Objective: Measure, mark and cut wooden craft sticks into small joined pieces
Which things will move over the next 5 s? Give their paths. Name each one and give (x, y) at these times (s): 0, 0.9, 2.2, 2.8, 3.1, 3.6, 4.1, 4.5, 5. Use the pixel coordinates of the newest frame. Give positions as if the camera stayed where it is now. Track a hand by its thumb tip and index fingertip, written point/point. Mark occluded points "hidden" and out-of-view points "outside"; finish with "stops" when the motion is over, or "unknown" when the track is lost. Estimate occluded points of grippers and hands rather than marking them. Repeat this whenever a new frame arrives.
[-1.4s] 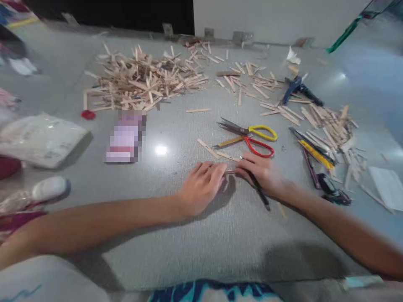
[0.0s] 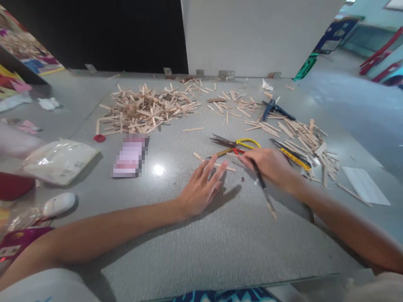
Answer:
black pen: (259, 174) (302, 132) (260, 173) (253, 170) (254, 170) (255, 170) (254, 170) (252, 170) (255, 168)
wooden craft stick: hidden (285, 124) (221, 180) stops
left hand: (217, 180)/(227, 161) (212, 182)/(233, 168) (222, 202)/(223, 190) stops
right hand: (241, 158)/(244, 168) (282, 131)/(280, 132) (223, 181)/(233, 182) (222, 174)/(237, 182) (223, 172)/(237, 182) (223, 172)/(236, 181) (223, 172)/(237, 182) (220, 174)/(237, 184) (219, 171)/(236, 180)

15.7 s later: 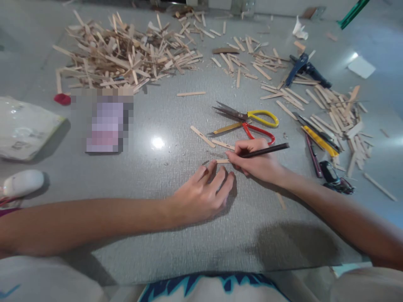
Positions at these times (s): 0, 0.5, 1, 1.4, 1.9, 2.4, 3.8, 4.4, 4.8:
black pen: (263, 151) (265, 150) (268, 153) (266, 151) (266, 152) (264, 152) (277, 146) (279, 158) (277, 158)
wooden craft stick: (223, 161) (223, 161) (223, 161) (223, 161) (223, 160) (222, 161) (224, 161) (233, 173) (227, 164)
left hand: (227, 191)/(230, 174) (226, 190)/(230, 174) (225, 192)/(230, 174) (226, 191)/(230, 174) (226, 192)/(231, 174) (226, 192)/(232, 175) (224, 193)/(261, 194) (214, 178)/(229, 169) (206, 168)/(223, 158)
right hand: (221, 153)/(239, 166) (223, 154)/(241, 166) (221, 153)/(240, 166) (219, 153)/(239, 166) (218, 153)/(240, 167) (221, 154)/(240, 168) (228, 145)/(245, 157) (239, 139)/(239, 155) (236, 137)/(238, 155)

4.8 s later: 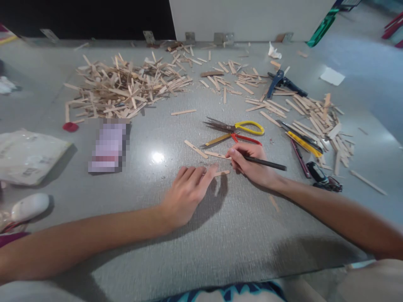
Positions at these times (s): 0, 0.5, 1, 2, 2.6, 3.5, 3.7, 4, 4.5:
black pen: (263, 163) (257, 167) (265, 154) (259, 163) (257, 169) (256, 168) (256, 168) (255, 167) (260, 159)
wooden craft stick: (220, 173) (218, 171) (219, 183) (219, 175) stops
left hand: (200, 178)/(216, 167) (214, 196)/(228, 192) (208, 193)/(218, 180) (212, 194)/(217, 181) (217, 200)/(221, 188) (217, 196)/(221, 189) (217, 196)/(220, 189) (217, 196)/(220, 189) (218, 197)/(224, 188)
right hand: (224, 148)/(229, 163) (224, 149)/(222, 155) (232, 143)/(234, 156) (214, 170)/(232, 178) (216, 172)/(233, 182) (219, 171)/(233, 181) (220, 171)/(233, 182) (218, 172)/(234, 183) (216, 164)/(235, 176)

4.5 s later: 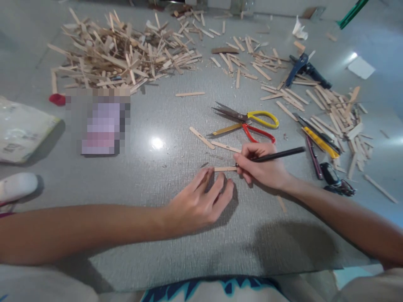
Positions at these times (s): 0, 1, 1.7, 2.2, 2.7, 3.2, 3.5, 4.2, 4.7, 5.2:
black pen: (276, 156) (267, 164) (267, 163) (268, 163) (267, 163) (267, 164) (267, 164) (268, 163) stops

